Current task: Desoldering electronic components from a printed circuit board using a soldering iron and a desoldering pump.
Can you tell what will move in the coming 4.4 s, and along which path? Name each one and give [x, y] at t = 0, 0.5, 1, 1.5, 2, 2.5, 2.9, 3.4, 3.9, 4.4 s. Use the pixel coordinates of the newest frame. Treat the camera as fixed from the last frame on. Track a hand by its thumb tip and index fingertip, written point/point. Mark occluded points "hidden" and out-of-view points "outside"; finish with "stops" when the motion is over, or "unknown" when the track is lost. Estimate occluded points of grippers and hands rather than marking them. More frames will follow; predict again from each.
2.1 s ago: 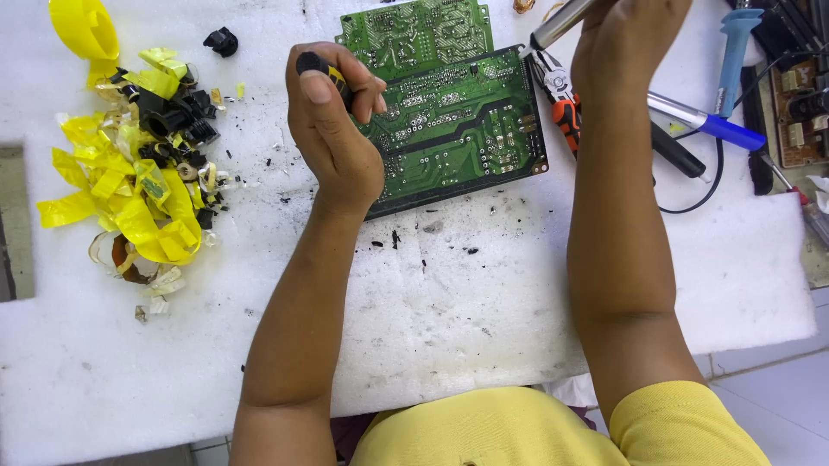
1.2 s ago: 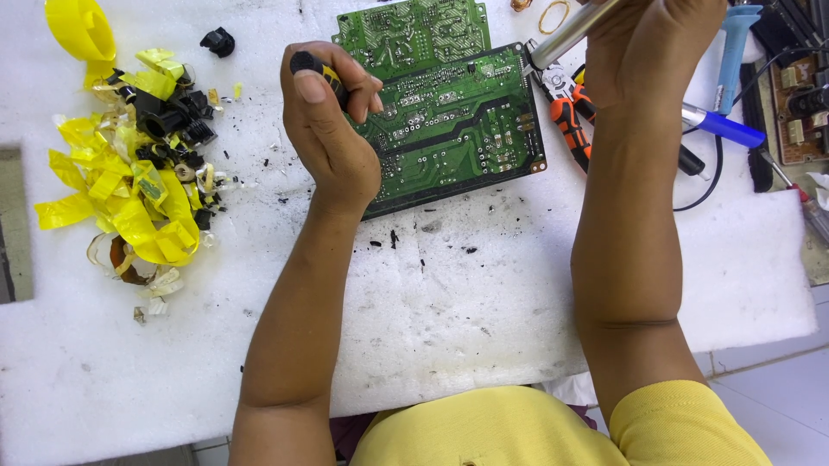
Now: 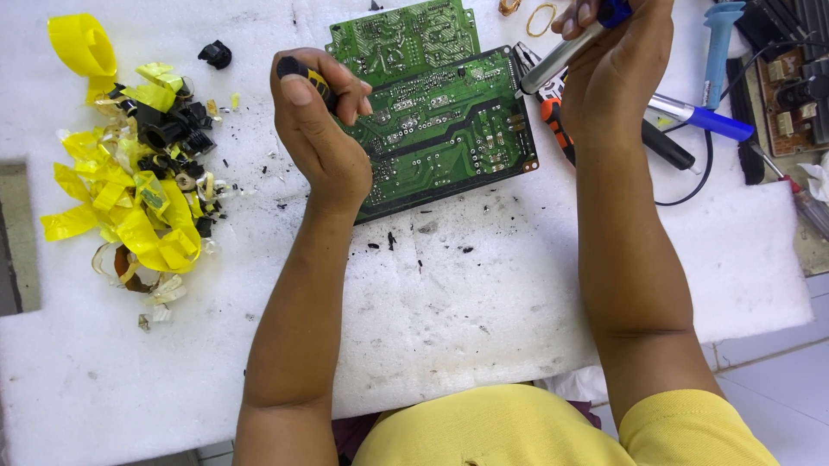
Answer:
blue and silver desoldering pump: [589, 32] [566, 34] [546, 44] [609, 19] [612, 34] [593, 46] [561, 55] [536, 57] [529, 52] [606, 34]
right hand: outside/[603, 12] outside [550, 20]/[540, 4] outside [777, 9]/[633, 32] outside/[613, 19] [596, 6]/[565, 34] [535, 37]/[525, 27] [537, 20]/[525, 9] [746, 9]/[613, 18]

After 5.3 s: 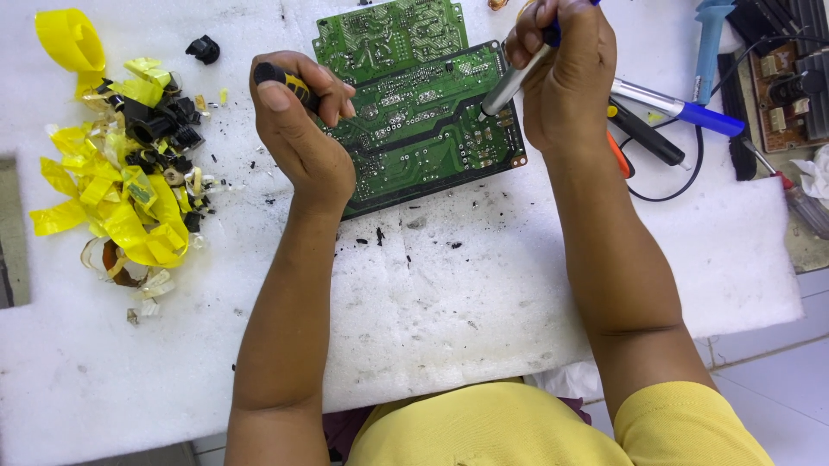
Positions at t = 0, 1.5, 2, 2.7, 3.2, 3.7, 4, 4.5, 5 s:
blue and silver desoldering pump: [544, 49] [530, 35] [620, 39] [554, 57] [546, 62] [530, 54] [521, 56] [567, 41] [581, 39]
black and yellow screwdriver: [299, 91] [307, 72] [313, 71] [322, 70] [319, 72] [316, 71] [305, 85] [351, 96] [366, 100]
left hand: [273, 89]/[322, 83] [290, 65]/[336, 67] [301, 65]/[342, 68] [309, 68]/[348, 70] [304, 69]/[347, 73] [301, 71]/[344, 70] [281, 86]/[334, 77] [325, 98]/[374, 93] [388, 86]/[397, 94]
right hand: [559, 5]/[547, 29] outside [785, 32]/[647, 20] [579, 11]/[556, 44] [574, 17]/[544, 47] [528, 30]/[520, 28] [523, 32]/[511, 28] outside/[567, 15] outside/[583, 15]

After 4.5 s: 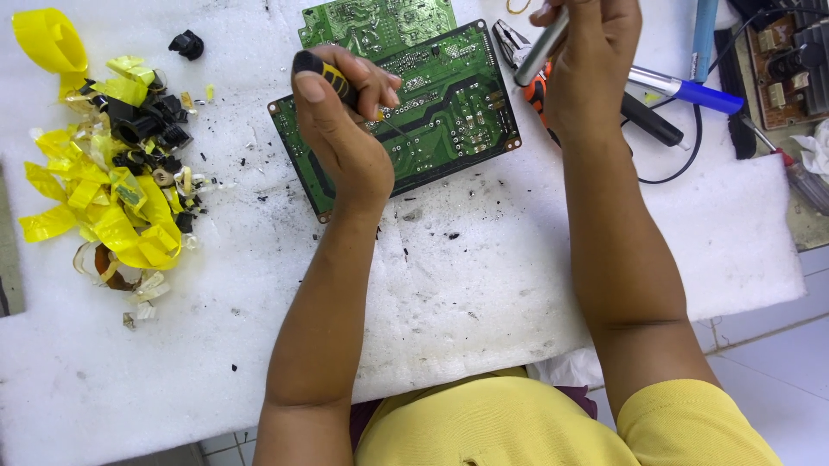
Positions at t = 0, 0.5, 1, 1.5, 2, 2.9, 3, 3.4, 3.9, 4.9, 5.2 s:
blue and silver desoldering pump: [560, 22] [574, 18] [499, 50] [478, 61] [503, 45] [557, 44] [549, 49] [522, 61] [515, 64] [550, 10] [592, 25]
black and yellow screwdriver: [338, 85] [354, 89] [362, 93] [374, 97] stops
left hand: [311, 88]/[362, 81] [377, 74]/[387, 82] [385, 77]/[393, 84] [396, 82]/[400, 92] stops
right hand: outside outside [500, 25]/[481, 12] [454, 71]/[447, 47] [505, 29]/[483, 32] [579, 3]/[558, 28] [567, 8]/[550, 32] [535, 23]/[516, 46] [526, 30]/[503, 53] outside [746, 4]/[592, 16]

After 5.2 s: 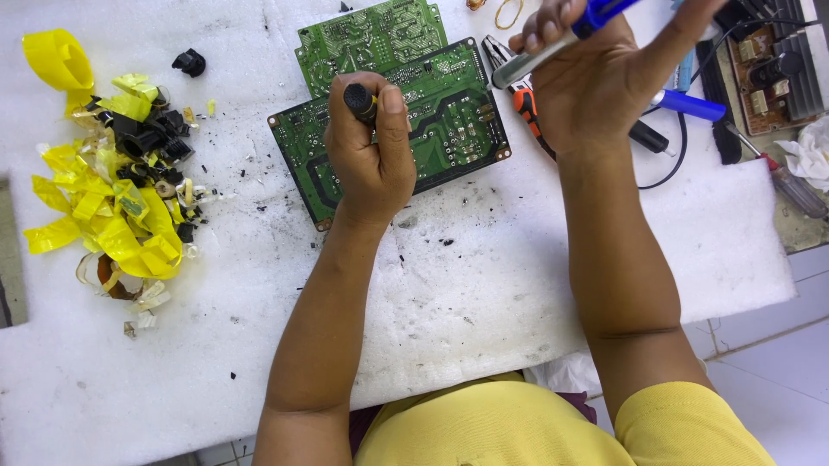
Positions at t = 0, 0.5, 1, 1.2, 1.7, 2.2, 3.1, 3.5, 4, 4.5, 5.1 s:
blue and silver desoldering pump: [570, 36] [547, 56] [492, 79] [487, 80] [444, 82] [485, 59] [516, 74] [490, 85] [481, 90] [473, 95] [460, 79]
right hand: [710, 15]/[570, 28] [572, 4]/[546, 40] [495, 41]/[478, 72] [487, 48]/[471, 78] [435, 94]/[417, 70] [481, 51]/[465, 40] [525, 35]/[512, 63] [489, 54]/[475, 81] [478, 62]/[464, 84] [464, 78]/[451, 97] [439, 87]/[427, 63]

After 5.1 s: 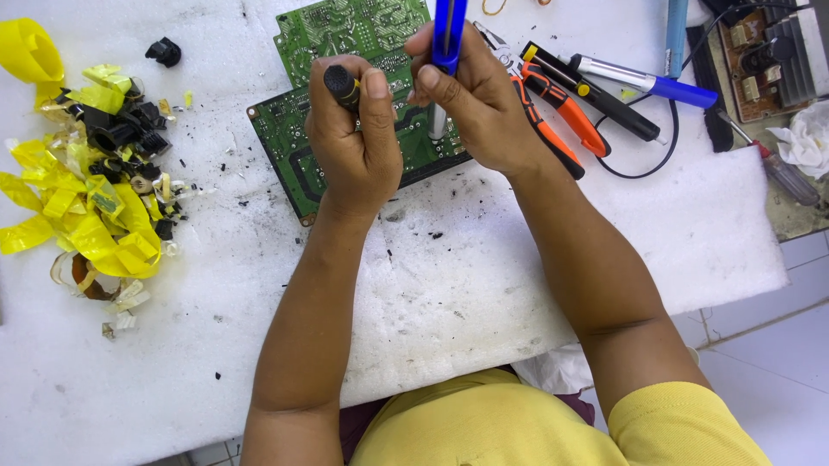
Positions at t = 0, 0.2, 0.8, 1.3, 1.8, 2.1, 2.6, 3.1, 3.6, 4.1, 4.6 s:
blue and silver desoldering pump: [444, 65] [451, 63] [515, 52] [483, 65] [465, 76] [441, 82] [431, 73] [461, 67] [489, 79] [471, 85] [459, 86]
black and yellow screwdriver: [352, 93] [347, 90] [342, 88] [338, 84] [337, 87] [334, 86] [333, 84] stops
left hand: [375, 79]/[378, 86] [371, 78]/[378, 86] [366, 76]/[372, 83] [359, 73]/[368, 79] [358, 73]/[367, 79] [356, 73]/[364, 77] stops
right hand: [423, 73]/[410, 48] [431, 67]/[419, 44] outside/[515, 44] [480, 30]/[468, 57] [457, 51]/[443, 74] [430, 95]/[412, 86] [413, 85]/[401, 45] [492, 52]/[432, 57] [496, 47]/[476, 91] [460, 65]/[454, 94] [444, 76]/[442, 106]

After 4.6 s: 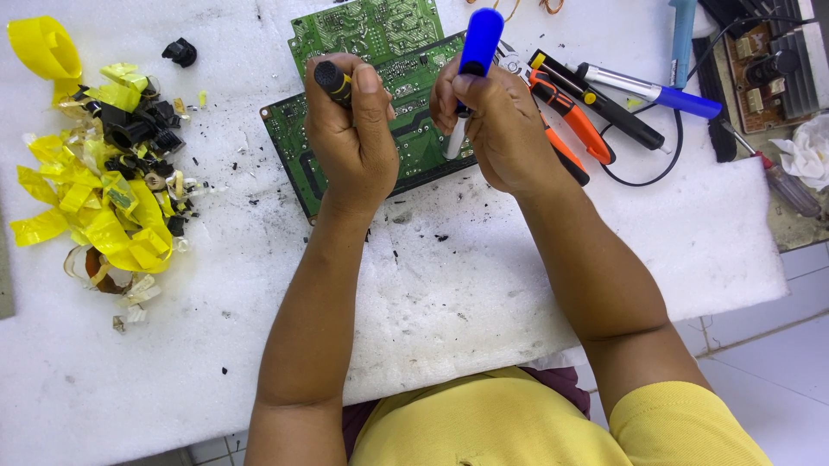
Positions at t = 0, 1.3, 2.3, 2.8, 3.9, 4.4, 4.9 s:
blue and silver desoldering pump: [469, 93] [528, 34] [494, 70] [481, 81] [508, 36] [564, 22] hidden
black and yellow screwdriver: [342, 88] [340, 89] [338, 88] [338, 88] [340, 87] [329, 81] [319, 78]
left hand: [365, 77]/[373, 81] [360, 76]/[370, 81] [359, 76]/[368, 80] [359, 75]/[368, 80] [362, 76]/[372, 81] [352, 72]/[365, 76] [341, 69]/[354, 75]
right hand: [455, 83]/[451, 112] outside/[530, 3] [486, 43]/[468, 56] [470, 54]/[453, 69] outside/[517, 4] outside unknown

